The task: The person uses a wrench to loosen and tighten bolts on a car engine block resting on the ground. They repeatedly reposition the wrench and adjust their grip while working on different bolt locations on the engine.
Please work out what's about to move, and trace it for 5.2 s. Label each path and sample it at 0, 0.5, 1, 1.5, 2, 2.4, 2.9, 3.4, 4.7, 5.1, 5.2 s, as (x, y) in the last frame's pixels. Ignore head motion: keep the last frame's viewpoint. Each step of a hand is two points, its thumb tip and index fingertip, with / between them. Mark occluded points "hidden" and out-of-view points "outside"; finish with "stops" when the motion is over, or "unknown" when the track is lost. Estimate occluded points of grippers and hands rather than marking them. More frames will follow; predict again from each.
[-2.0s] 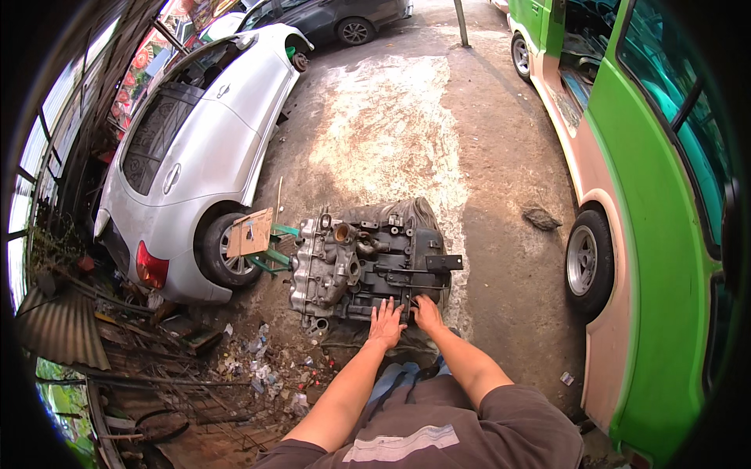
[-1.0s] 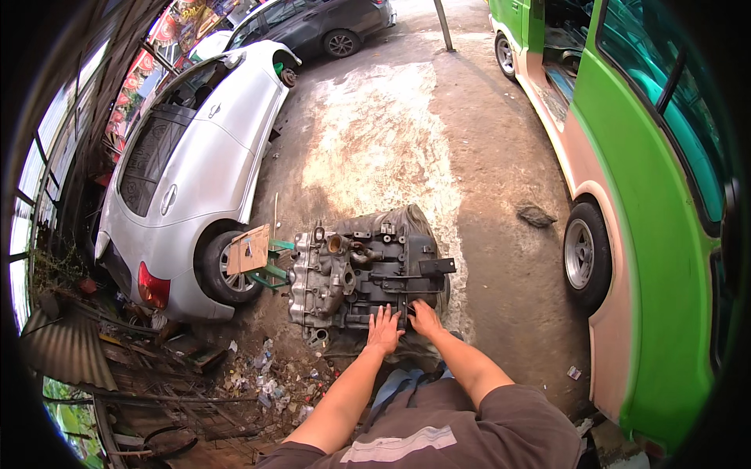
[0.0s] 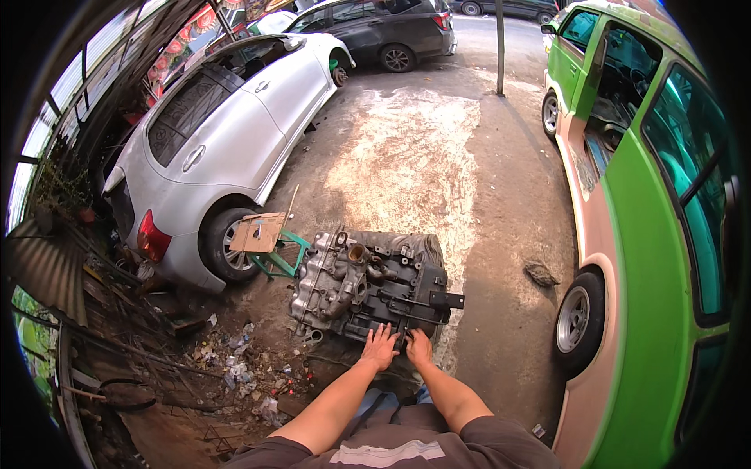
right hand: (407, 337)/(409, 331) (409, 336)/(412, 329) (410, 343)/(413, 334) (406, 343)/(408, 334) (410, 339)/(407, 336) (416, 338)/(414, 337) (404, 348)/(408, 336) (405, 347)/(407, 337) (406, 349)/(408, 343) (401, 353)/(407, 336) (401, 352)/(407, 336)

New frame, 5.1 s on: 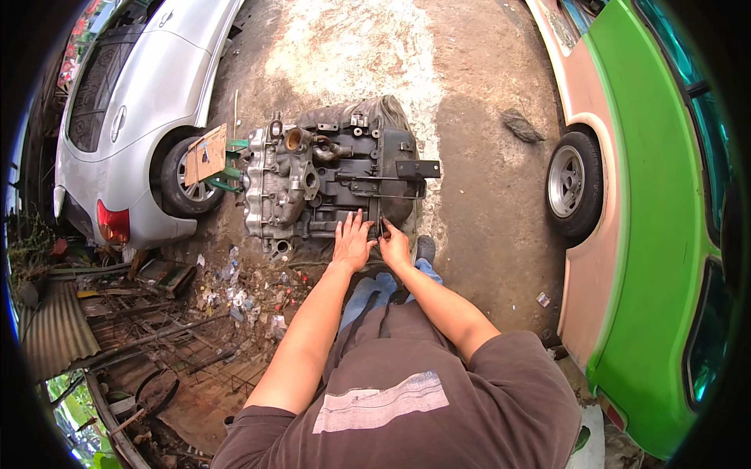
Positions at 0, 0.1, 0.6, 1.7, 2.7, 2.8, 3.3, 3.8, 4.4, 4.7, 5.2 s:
small metal wrench: (384, 227) (384, 227) (392, 208) (391, 219) (383, 227) (383, 226) (393, 207) (399, 220) (388, 223) (387, 216) (392, 225)
right hand: (381, 237)/(384, 217) (381, 237)/(384, 217) (390, 205)/(390, 209) (388, 224)/(386, 227) (385, 238)/(384, 217) (384, 238)/(384, 218) (388, 203)/(389, 209) (392, 217)/(391, 215) (385, 222)/(385, 218) (387, 211)/(388, 215) (390, 225)/(390, 220)

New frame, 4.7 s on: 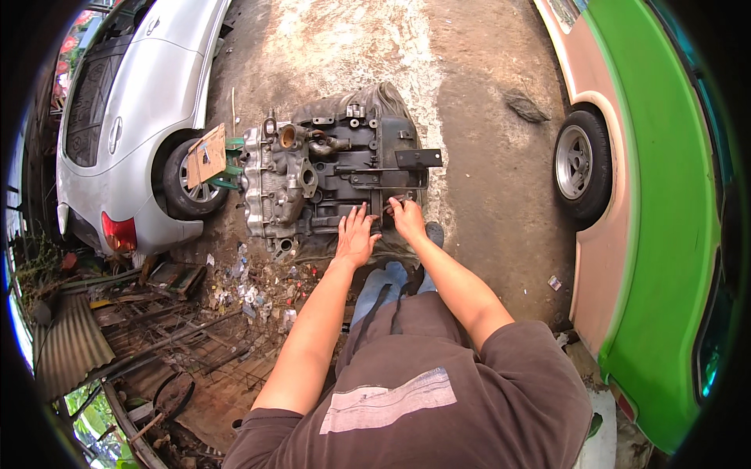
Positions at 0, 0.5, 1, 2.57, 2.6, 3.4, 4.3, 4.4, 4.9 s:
small metal wrench: (391, 206) (396, 216) (386, 218) (384, 225) (383, 225) (391, 205) (404, 214) (400, 219) (398, 223)
right hand: (391, 202)/(392, 205) (394, 216)/(394, 211) (388, 238)/(387, 228) (386, 249)/(383, 235) (386, 249)/(383, 235) (388, 195)/(388, 201) (401, 215)/(400, 206) (399, 227)/(394, 212) (401, 224)/(396, 218)

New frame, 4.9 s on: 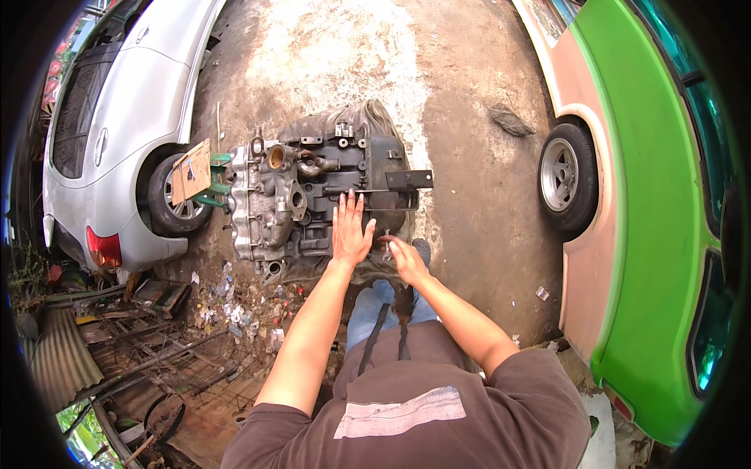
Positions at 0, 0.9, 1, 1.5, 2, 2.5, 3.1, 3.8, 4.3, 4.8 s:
small metal wrench: (387, 244) (375, 242) (375, 241) (375, 242) (387, 217) (398, 229) (391, 235) (380, 246) (378, 243) (379, 236)
left hand: (372, 222)/(361, 194) (355, 226)/(363, 195) (355, 226)/(362, 195) (353, 225)/(355, 195) (348, 227)/(345, 197) unknown
right hand: (391, 245)/(385, 238) (376, 255)/(375, 234) (377, 253)/(375, 231) (380, 251)/(376, 228) (382, 219)/(381, 222) (389, 225)/(389, 226) (391, 245)/(393, 231) (381, 256)/(381, 235) (374, 250)/(374, 234) (382, 238)/(376, 233)

